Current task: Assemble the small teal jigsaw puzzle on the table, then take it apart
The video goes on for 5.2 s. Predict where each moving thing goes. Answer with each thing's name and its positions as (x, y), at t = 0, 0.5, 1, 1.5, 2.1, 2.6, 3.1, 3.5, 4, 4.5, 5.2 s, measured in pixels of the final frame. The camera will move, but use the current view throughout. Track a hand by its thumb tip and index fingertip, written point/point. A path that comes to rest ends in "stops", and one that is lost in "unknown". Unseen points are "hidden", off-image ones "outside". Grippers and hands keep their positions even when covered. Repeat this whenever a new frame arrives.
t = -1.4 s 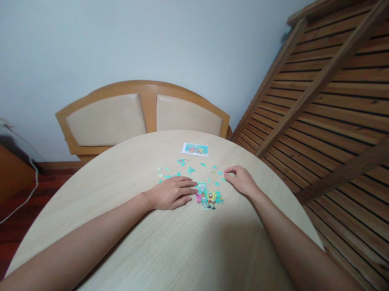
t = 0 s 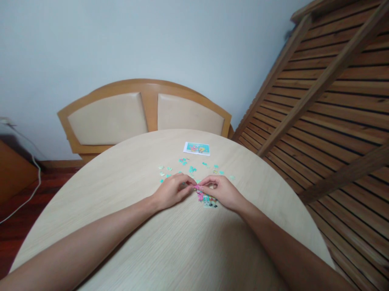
pink puzzle piece: (197, 188) (195, 196) stops
yellow-green patterned puzzle piece: (215, 172) (215, 172) (215, 172) (215, 172) (215, 172) (216, 173) (212, 173) (201, 179) (195, 187) (194, 189) (197, 201)
left hand: (194, 187)/(196, 188) (193, 196)/(197, 197) (193, 197)/(197, 198) (193, 201)/(197, 202) (192, 192)/(195, 193) (185, 185)/(190, 184) (192, 194)/(198, 195) (195, 186)/(195, 187) (194, 185)/(194, 188) (197, 192)/(196, 188) (198, 206)/(199, 201)
right hand: (197, 188)/(199, 188) (204, 205)/(200, 193) (204, 205)/(200, 194) (204, 205)/(200, 195) (222, 172)/(219, 171) (217, 175)/(216, 176) (213, 176)/(211, 171) (199, 184)/(197, 177) (194, 188)/(197, 186) (195, 189)/(198, 190) (204, 201)/(197, 190)

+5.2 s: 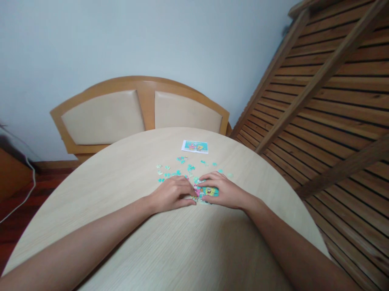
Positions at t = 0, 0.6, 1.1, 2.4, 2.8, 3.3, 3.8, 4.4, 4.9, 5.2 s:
teal and pink puzzle piece: hidden hidden hidden (185, 183) (189, 186) (192, 186) (191, 188) stops
left hand: (197, 204)/(198, 199) (198, 207)/(199, 201) (197, 205)/(198, 201) (187, 184)/(190, 182) (192, 190)/(194, 187) (191, 186)/(193, 186) (190, 188)/(193, 188) (192, 192)/(194, 193) (189, 189)/(191, 190) (181, 184)/(184, 179)

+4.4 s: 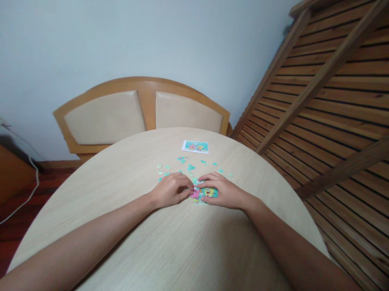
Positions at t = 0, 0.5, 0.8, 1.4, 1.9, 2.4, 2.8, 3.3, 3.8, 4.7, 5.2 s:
teal puzzle piece: hidden hidden (181, 182) (184, 183) (187, 182) (192, 183) (191, 184) stops
left hand: (192, 192)/(194, 193) (189, 188)/(191, 189) (181, 183)/(184, 178) (186, 185)/(189, 182) (187, 182)/(188, 182) (191, 185)/(189, 186) (189, 185)/(189, 186) (189, 186)/(190, 186) (181, 175)/(183, 168) (180, 161)/(181, 161) (178, 163)/(178, 161)

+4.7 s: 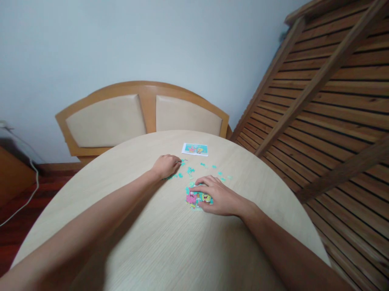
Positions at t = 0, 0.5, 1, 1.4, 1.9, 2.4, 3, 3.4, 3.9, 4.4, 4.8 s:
teal puzzle piece with pink edge: (183, 162) (183, 162) (181, 163) (184, 169) (187, 186) (188, 189) (187, 192) stops
multicolored puzzle piece: (187, 160) (187, 160) (187, 160) (187, 160) (187, 160) (187, 160) (187, 160) (187, 160) (187, 160) (187, 162) (186, 174)
left hand: (179, 163)/(181, 164) (178, 165)/(177, 164) (179, 168)/(179, 164) (181, 171)/(184, 168) (186, 189)/(188, 184) (187, 190)/(189, 187) (187, 191)/(190, 188) (185, 187)/(189, 180) (180, 179)/(179, 174) (187, 169)/(190, 163) (180, 181)/(187, 176)

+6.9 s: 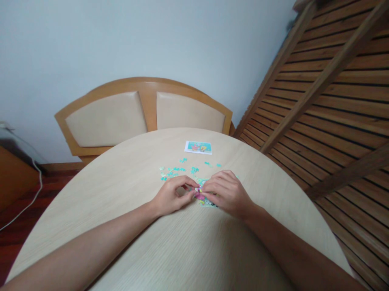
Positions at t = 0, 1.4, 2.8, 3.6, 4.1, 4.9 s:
multicolored puzzle piece: (198, 190) (198, 202) hidden hidden hidden hidden
left hand: (197, 192)/(198, 190) (197, 206)/(195, 206) (196, 203)/(198, 203) (167, 167)/(164, 165) (165, 171)/(164, 169) (158, 173)/(160, 170)
right hand: (202, 192)/(203, 193) (205, 206)/(199, 195) stops

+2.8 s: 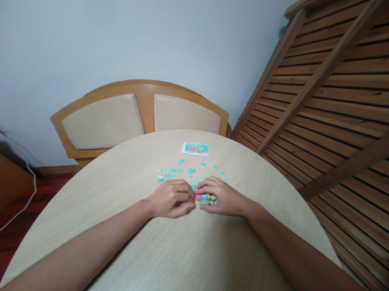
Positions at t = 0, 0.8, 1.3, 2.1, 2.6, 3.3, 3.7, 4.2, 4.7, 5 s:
pale yellow and teal puzzle piece: (159, 171) (160, 168) (161, 171) (159, 171) (160, 170) (161, 171) (174, 178) (190, 198) (191, 201) (191, 202)
left hand: (193, 204)/(195, 203) (164, 168)/(161, 166) (162, 172)/(161, 171) (155, 174)/(157, 172) (160, 171)/(159, 172) (161, 171)/(164, 172) (175, 179)/(175, 180) (188, 201)/(186, 205) stops

